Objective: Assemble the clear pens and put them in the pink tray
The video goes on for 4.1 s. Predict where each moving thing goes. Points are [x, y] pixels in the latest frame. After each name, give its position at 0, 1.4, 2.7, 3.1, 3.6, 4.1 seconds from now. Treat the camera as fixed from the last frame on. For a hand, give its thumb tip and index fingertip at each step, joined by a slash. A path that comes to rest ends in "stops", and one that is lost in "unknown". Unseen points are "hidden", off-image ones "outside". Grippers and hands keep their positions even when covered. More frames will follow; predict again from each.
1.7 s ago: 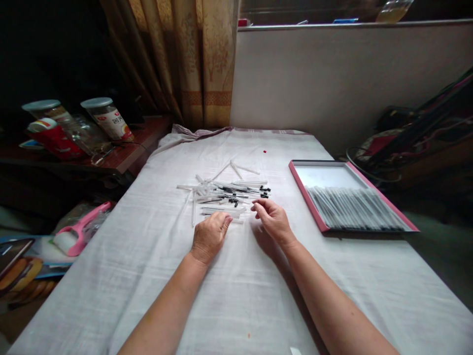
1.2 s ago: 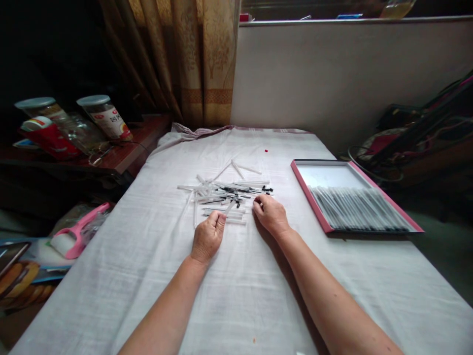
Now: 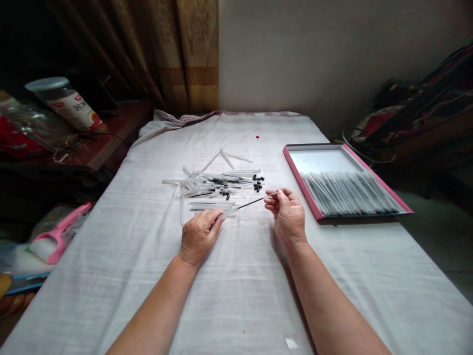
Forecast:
clear pen barrel: [225, 214] [227, 214] [234, 220] stops
small black pen end plug: hidden [259, 192] [246, 220] stops
left hand: [222, 219]/[222, 214] [222, 220]/[224, 215] [229, 226]/[231, 220] stops
right hand: [276, 189]/[278, 192] [256, 199]/[253, 194] [247, 214]/[246, 226] [246, 216]/[246, 225] [246, 219]/[243, 216] [247, 218]/[245, 219]

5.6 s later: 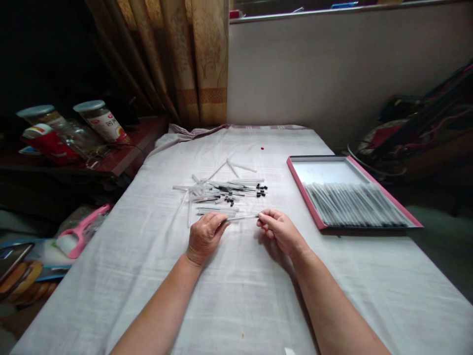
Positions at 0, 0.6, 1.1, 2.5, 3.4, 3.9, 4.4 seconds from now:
clear pen barrel: [239, 218] [245, 215] [264, 204] [239, 227] [238, 234] [324, 195] [331, 203]
clear pen cap: hidden hidden hidden [222, 224] [228, 233] hidden hidden
left hand: [227, 222]/[228, 219] [233, 221]/[237, 216] [235, 199]/[236, 197] [225, 228]/[227, 223] [229, 234]/[234, 232] [226, 227]/[228, 215] [227, 229]/[231, 223]
right hand: [255, 214]/[260, 219] [259, 215]/[257, 208] [272, 211]/[267, 209] [249, 230]/[245, 231] [245, 236]/[241, 240] [332, 203]/[330, 200] [342, 210]/[339, 207]

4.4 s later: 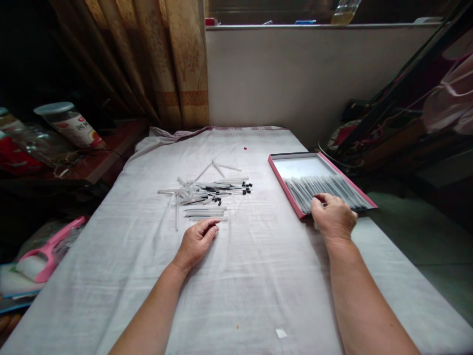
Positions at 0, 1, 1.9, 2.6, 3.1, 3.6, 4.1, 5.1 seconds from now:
black ink refill: hidden hidden [222, 190] [228, 188] [237, 195] [245, 200] [235, 208] hidden
left hand: [217, 228]/[220, 222] [214, 226]/[218, 222] [204, 215]/[209, 217] [206, 220]/[207, 215] [202, 218]/[205, 210] [202, 218]/[205, 211] [207, 221]/[211, 214] [199, 215]/[201, 210]
right hand: [317, 199]/[314, 197] [287, 192]/[284, 191] [233, 186]/[232, 186] [238, 193]/[236, 192] [248, 198]/[246, 199] [263, 192]/[262, 194] [249, 200]/[247, 201] [220, 195]/[218, 196]

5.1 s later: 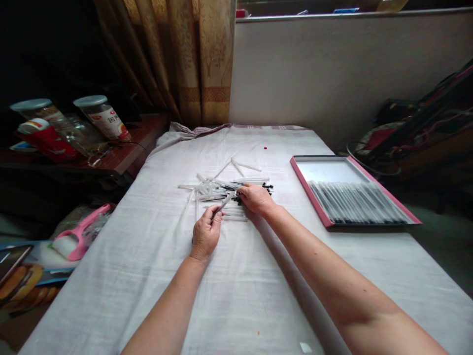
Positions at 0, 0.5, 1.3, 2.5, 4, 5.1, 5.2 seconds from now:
clear pen barrel: [223, 205] [236, 214] [241, 218] [245, 222] stops
small black pen end plug: [238, 194] [258, 209] [260, 214] [259, 221] stops
left hand: [219, 213]/[221, 208] [229, 221]/[233, 214] [233, 225]/[238, 218] [235, 227]/[241, 220] stops
right hand: [240, 195]/[237, 195] [259, 209]/[255, 207] [261, 214]/[256, 212] [261, 221]/[258, 221] [261, 222]/[259, 219] [262, 222]/[260, 224] [262, 221]/[261, 225]

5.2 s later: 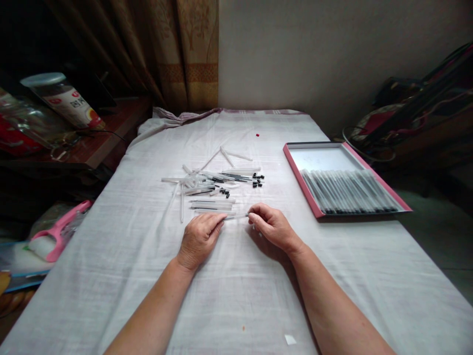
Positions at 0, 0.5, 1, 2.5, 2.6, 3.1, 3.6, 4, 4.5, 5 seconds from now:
clear pen barrel: [234, 217] [232, 219] [259, 196] [239, 213] [241, 213] [238, 219] [260, 199] [328, 181] [320, 186] hidden
clear pen cap: hidden hidden hidden [224, 213] [226, 214] [227, 219] [246, 193] hidden hidden hidden
left hand: [223, 224]/[229, 216] [224, 225]/[229, 218] [213, 215]/[216, 212] [225, 216]/[226, 211] [227, 217]/[228, 213] [229, 222]/[230, 219] [226, 215]/[220, 209] [231, 216]/[224, 219] [228, 214]/[221, 218] [215, 203]/[220, 216]
right hand: [250, 216]/[249, 219] [238, 226]/[233, 215] [266, 204]/[264, 202] [254, 215]/[248, 211] [253, 216]/[247, 212] [250, 219]/[245, 218] [274, 203]/[268, 200] [336, 188]/[332, 187] [322, 187]/[318, 184] [249, 183]/[247, 182]

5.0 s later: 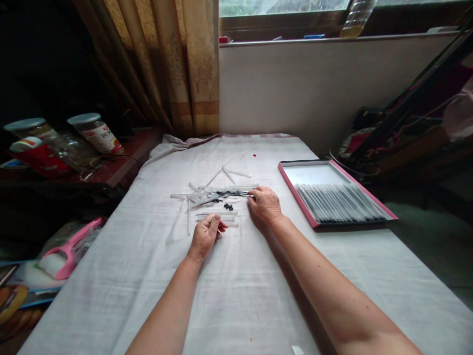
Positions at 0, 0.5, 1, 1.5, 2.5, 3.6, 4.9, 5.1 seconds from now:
clear pen barrel: hidden [225, 217] [225, 218] [217, 210] [226, 215] stops
black ink refill: hidden hidden hidden [222, 198] [254, 202] [237, 215] hidden hidden
left hand: [220, 214]/[224, 227] [222, 215]/[226, 228] [220, 222]/[219, 211] [213, 219]/[214, 217] [218, 222]/[221, 215] [225, 225]/[228, 218] stops
right hand: [250, 197]/[248, 196] [236, 191]/[237, 192] [237, 218]/[235, 220] [228, 199]/[227, 196] [276, 194]/[277, 197] [246, 209]/[243, 210] [259, 200]/[257, 199] [263, 200]/[259, 194]

